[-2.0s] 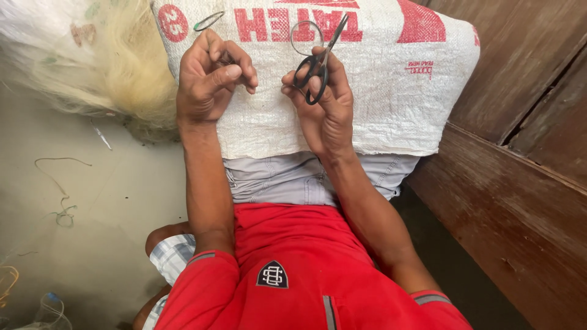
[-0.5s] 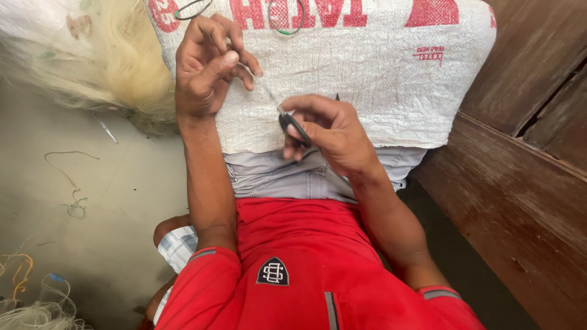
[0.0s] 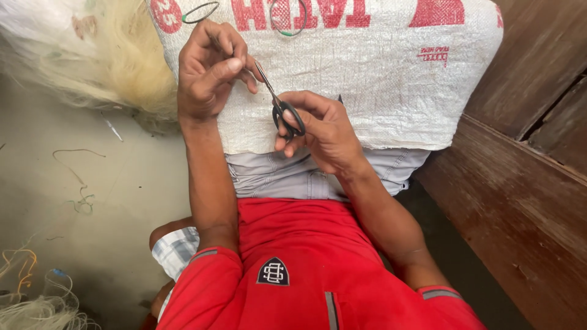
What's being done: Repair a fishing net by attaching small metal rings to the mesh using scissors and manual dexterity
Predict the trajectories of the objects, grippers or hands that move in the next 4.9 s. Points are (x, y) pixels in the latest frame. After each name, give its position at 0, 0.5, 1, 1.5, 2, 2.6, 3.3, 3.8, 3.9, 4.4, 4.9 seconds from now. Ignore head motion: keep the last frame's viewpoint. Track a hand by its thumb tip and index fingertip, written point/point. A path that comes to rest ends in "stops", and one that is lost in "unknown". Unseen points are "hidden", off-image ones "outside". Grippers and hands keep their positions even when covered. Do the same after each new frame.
black-handled scissors: (279, 103) (283, 102) (285, 93) (277, 91) (277, 93) (276, 93) (278, 94) (278, 95) (278, 95) (281, 95) (301, 89)
left hand: (238, 63)/(227, 49) (231, 64)/(225, 47) (223, 62)/(215, 47) (228, 68)/(218, 50) (230, 67)/(221, 52) (231, 68)/(217, 52) (232, 70)/(221, 55) (233, 67)/(221, 54) (233, 67)/(221, 54) (234, 68)/(223, 55) (228, 64)/(219, 51)
right hand: (290, 115)/(278, 101) (291, 116)/(281, 97) (296, 104)/(278, 81) (291, 101)/(273, 81) (291, 102)/(273, 84) (290, 103)/(273, 85) (292, 101)/(276, 87) (291, 103)/(275, 88) (293, 103)/(276, 88) (294, 104)/(278, 87) (314, 103)/(299, 81)

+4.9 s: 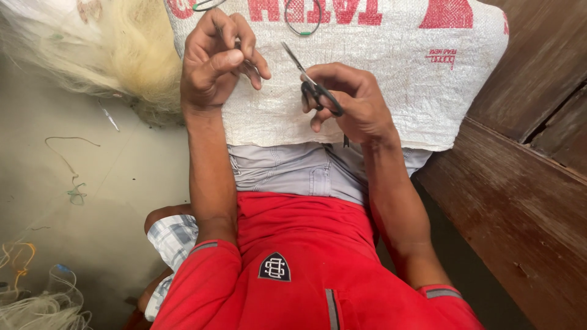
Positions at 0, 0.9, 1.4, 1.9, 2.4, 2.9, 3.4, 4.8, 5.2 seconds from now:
black-handled scissors: (310, 83) (295, 124) (273, 111) (275, 108) (276, 107) (276, 105) (276, 105) (357, 83) (357, 83)
metal ring with green band: (210, 3) (212, 1) (215, 2) (213, 3) (213, 5) (214, 6) (213, 6) outside outside
left hand: (238, 55)/(229, 42) (253, 58)/(228, 39) (255, 60)/(230, 41) (252, 61)/(229, 42) (252, 62)/(229, 43) (254, 64)/(231, 45) (251, 64)/(228, 46) (202, 39)/(197, 25) (219, 50)/(204, 33)
right hand: (322, 98)/(307, 76) (301, 141)/(287, 114) (277, 128)/(265, 108) (282, 122)/(267, 106) (285, 119)/(267, 105) (284, 115)/(269, 104) (283, 118)/(268, 104) (313, 91)/(310, 72) (284, 48)/(288, 36)

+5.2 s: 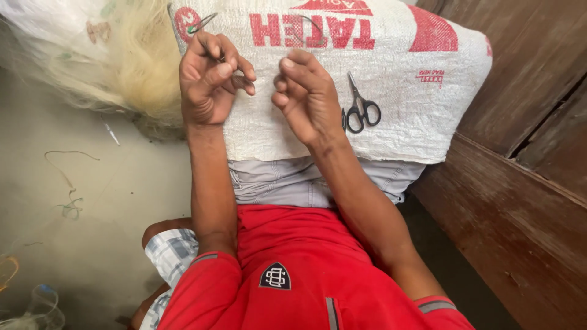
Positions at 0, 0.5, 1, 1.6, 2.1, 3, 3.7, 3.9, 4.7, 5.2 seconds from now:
black-handled scissors: (359, 104) (359, 104) (359, 104) (359, 104) (359, 104) (359, 104) (359, 104) (359, 104) (364, 104) (305, 115)
metal ring with green band: (202, 23) (204, 20) (198, 17) (199, 19) (204, 37) (209, 26) (229, 44) (243, 46) (251, 55) (246, 61)
metal ring with green band: (305, 33) (318, 48) (303, 45) (299, 47) (299, 52) (300, 52) (288, 51) stops
left hand: (228, 68)/(215, 52) (229, 67)/(216, 54) (210, 53)/(201, 38) (214, 68)/(205, 56) (214, 82)/(203, 70) (230, 61)/(206, 62) (251, 95)/(222, 90) (264, 97)/(237, 94) (266, 104)/(242, 100) (254, 118)/(230, 108)
right hand: (288, 66)/(292, 55) (297, 89)/(305, 81) (278, 77)/(283, 73) (276, 90)/(283, 85) (276, 97)/(284, 92) (276, 95)/(283, 91) (357, 122)/(362, 117) (386, 121)/(389, 112) (369, 120)/(380, 97) (311, 112)/(300, 97)

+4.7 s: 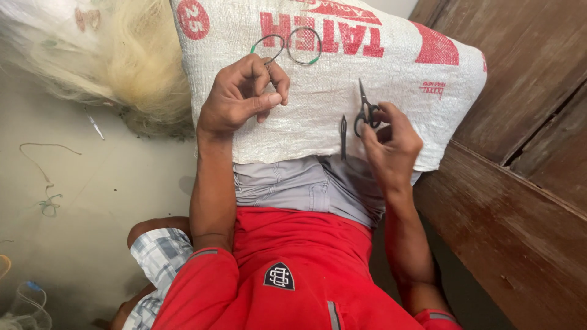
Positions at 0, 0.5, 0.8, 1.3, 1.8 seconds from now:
black-handled scissors: (366, 106) (316, 110) (304, 104) (300, 105) (299, 105)
left hand: (277, 98)/(254, 93) (266, 110)/(243, 99) (262, 112)/(238, 102) (267, 114)/(245, 106) (268, 115)/(245, 105)
right hand: (368, 123)/(380, 101) (319, 110)/(312, 93) (313, 101)/(303, 86) (310, 99)/(298, 86) (308, 102)/(295, 89)

